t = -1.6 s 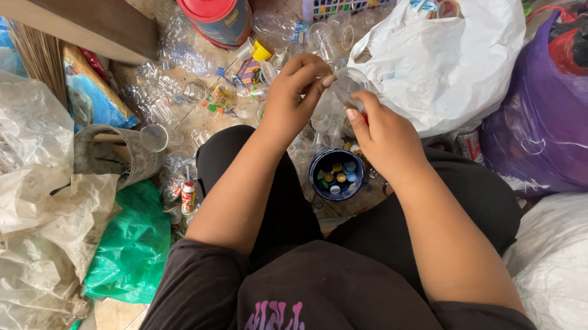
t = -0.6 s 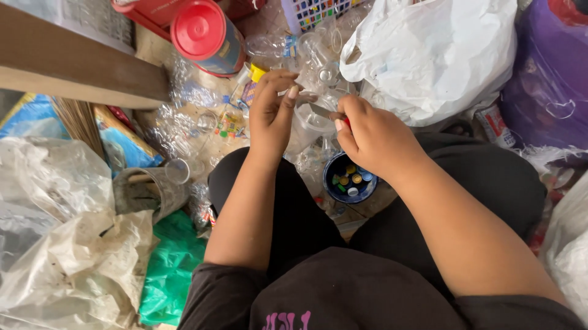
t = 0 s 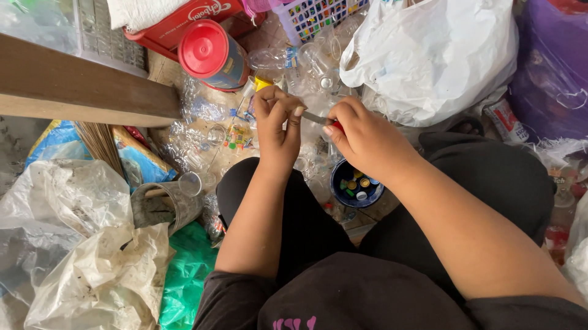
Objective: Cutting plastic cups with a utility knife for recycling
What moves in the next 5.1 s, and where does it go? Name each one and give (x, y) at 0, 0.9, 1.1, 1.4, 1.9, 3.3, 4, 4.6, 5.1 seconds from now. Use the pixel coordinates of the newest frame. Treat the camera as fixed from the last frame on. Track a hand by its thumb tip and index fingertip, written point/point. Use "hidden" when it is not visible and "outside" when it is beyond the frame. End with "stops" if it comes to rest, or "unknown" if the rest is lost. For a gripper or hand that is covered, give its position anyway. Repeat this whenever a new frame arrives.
red utility knife: (331, 123) (329, 120) (346, 97) (349, 98) (343, 105) (348, 104) (332, 116) (333, 113) (396, 78)
clear plastic cup: (312, 115) (317, 107) (330, 107) (331, 108) (330, 110) (302, 72) hidden hidden hidden
left hand: (300, 105)/(303, 108) (300, 106)/(306, 113) (322, 114)/(325, 121) (332, 120)/(332, 115) (325, 107)/(319, 120) (328, 128)/(311, 120) (320, 115)/(315, 120) (326, 110)/(326, 124) (266, 109)/(271, 119)
right hand: (332, 127)/(335, 122) (323, 125)/(338, 117) (336, 102)/(352, 98) (338, 98)/(358, 94) (334, 108)/(350, 99) (336, 106)/(345, 84) (324, 118)/(328, 98) (328, 113)/(338, 108) (388, 85)/(400, 82)

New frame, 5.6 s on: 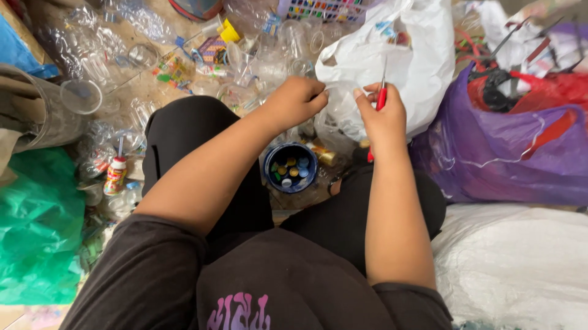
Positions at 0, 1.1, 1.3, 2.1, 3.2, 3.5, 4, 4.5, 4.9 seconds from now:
red utility knife: (381, 97) (415, 94) (392, 92) (363, 91) (366, 88) (364, 93) (362, 100) (359, 102) (354, 107)
clear plastic cup: (342, 105) (365, 92) (355, 92) (329, 60) (339, 95) (332, 66) (335, 83) (335, 80) (339, 78)
left hand: (325, 93)/(313, 104) (329, 65)/(326, 50) (357, 125)/(348, 54) (340, 72)/(333, 68) (332, 76)/(329, 79) (344, 82)/(332, 79) (343, 82)/(339, 73) (346, 76)/(346, 74) (343, 83)/(339, 82)
right hand: (360, 90)/(369, 88) (396, 90)/(399, 94) (372, 92)/(375, 91) (363, 99)/(356, 102) (361, 89)/(362, 90) (360, 91)/(361, 91) (354, 93)/(357, 94) (353, 95)/(357, 96) (348, 103)/(352, 101)

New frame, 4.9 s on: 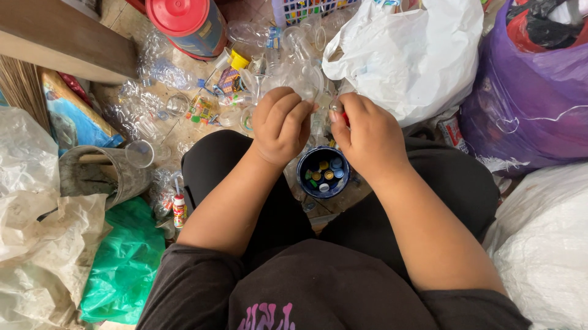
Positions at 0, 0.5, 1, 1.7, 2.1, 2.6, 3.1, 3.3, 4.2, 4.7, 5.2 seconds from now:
red utility knife: (343, 114) (353, 92) (349, 101) (356, 103) (461, 68) (413, 72) (413, 75) (405, 75) (364, 83) (344, 84) (339, 99)
clear plastic cup: (311, 96) (319, 86) (317, 106) (322, 112) (419, 68) (375, 75) hidden hidden hidden hidden hidden
clear plastic cup: hidden hidden hidden hidden hidden hidden (287, 84) (285, 86) (317, 74) (307, 82) (307, 87)
left hand: (315, 100)/(312, 99) (327, 107)/(322, 104) (325, 94)/(318, 94) (297, 81)/(306, 79) (342, 101)/(339, 99) (298, 76)/(293, 78) (287, 107)/(290, 94) (287, 109)/(286, 91) (275, 81)/(294, 73) (312, 78)/(305, 51) (302, 77)/(299, 42)
right hand: (333, 113)/(341, 108) (349, 95)/(356, 94) (339, 100)/(351, 98) (332, 111)/(336, 91) (425, 57)/(435, 48) (386, 60)/(400, 56) (388, 68)/(398, 54) (381, 71)/(388, 57) (339, 94)/(341, 67) (340, 92)/(332, 92) (341, 107)/(337, 107)

